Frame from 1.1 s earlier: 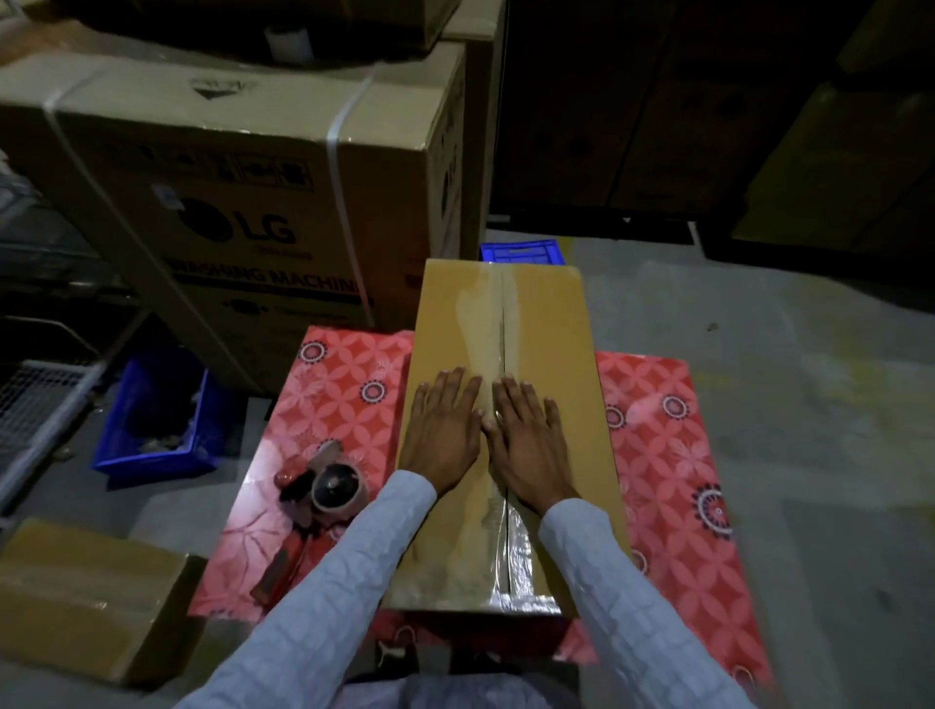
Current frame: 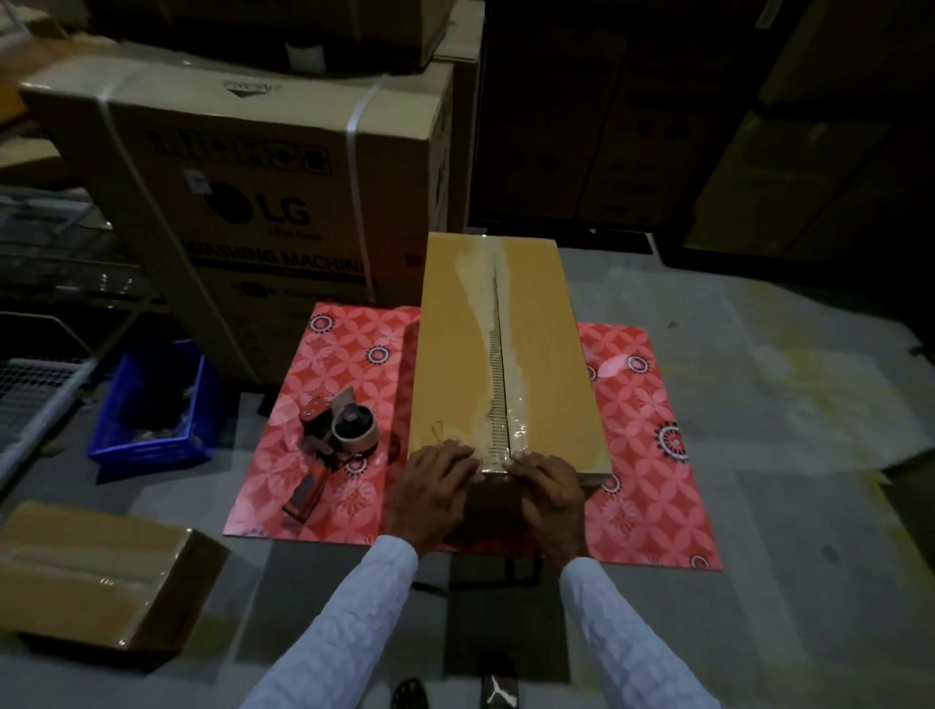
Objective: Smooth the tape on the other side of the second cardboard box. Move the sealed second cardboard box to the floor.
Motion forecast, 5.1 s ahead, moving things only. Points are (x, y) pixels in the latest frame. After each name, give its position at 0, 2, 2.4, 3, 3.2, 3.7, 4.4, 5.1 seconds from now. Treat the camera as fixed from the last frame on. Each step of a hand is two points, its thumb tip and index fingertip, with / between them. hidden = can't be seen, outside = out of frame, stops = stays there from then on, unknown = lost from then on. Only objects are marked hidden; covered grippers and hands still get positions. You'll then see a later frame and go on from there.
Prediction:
taped brown cardboard box: (503, 358) (503, 358) (503, 358) (496, 356) (495, 358) (490, 341) (242, 423) outside

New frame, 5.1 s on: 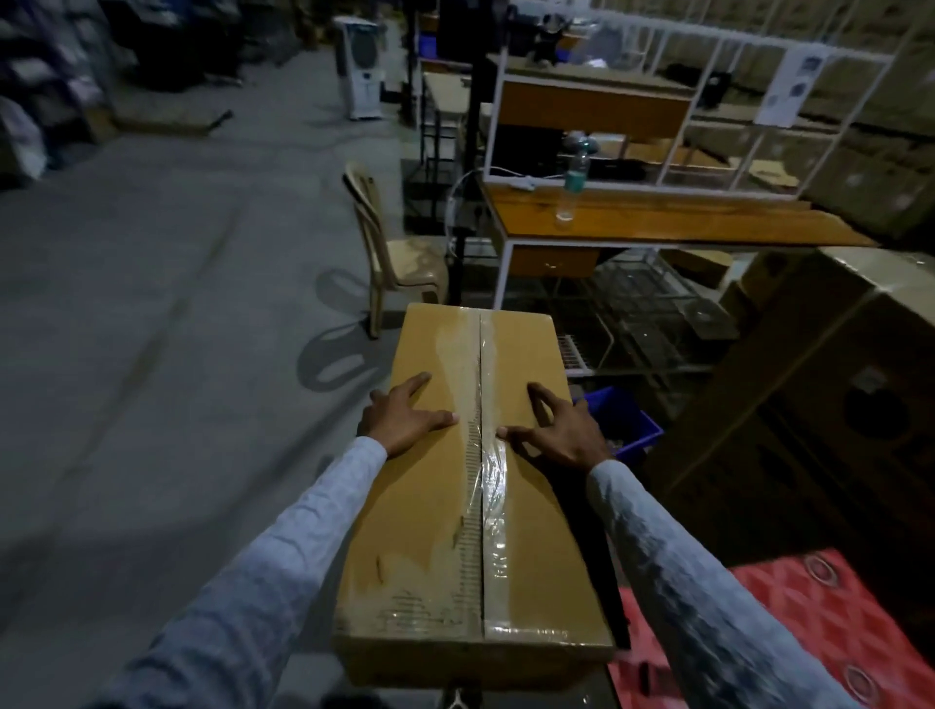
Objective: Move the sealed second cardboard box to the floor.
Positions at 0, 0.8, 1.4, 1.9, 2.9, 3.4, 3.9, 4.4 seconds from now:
taped brown cardboard box: (478, 465) (479, 394) (482, 417) (482, 433) (468, 433) stops
red-handled tape dispenser: (733, 652) (733, 652) (733, 652) (733, 652) (733, 652) (733, 652) (735, 669) (758, 679)
left hand: (457, 410)/(427, 370) (464, 362)/(442, 341) (473, 389)/(454, 373) (473, 408)/(456, 391) (530, 413)/(530, 402) (631, 512)/(647, 502) (734, 658)/(718, 641) (753, 671)/(742, 650)
right hand: (495, 422)/(530, 379) (486, 364)/(508, 340) (489, 395)/(505, 375) (491, 415)/(505, 393) (535, 421)/(543, 407) (646, 548)/(669, 543) (756, 707)/(794, 693) outside/(820, 705)

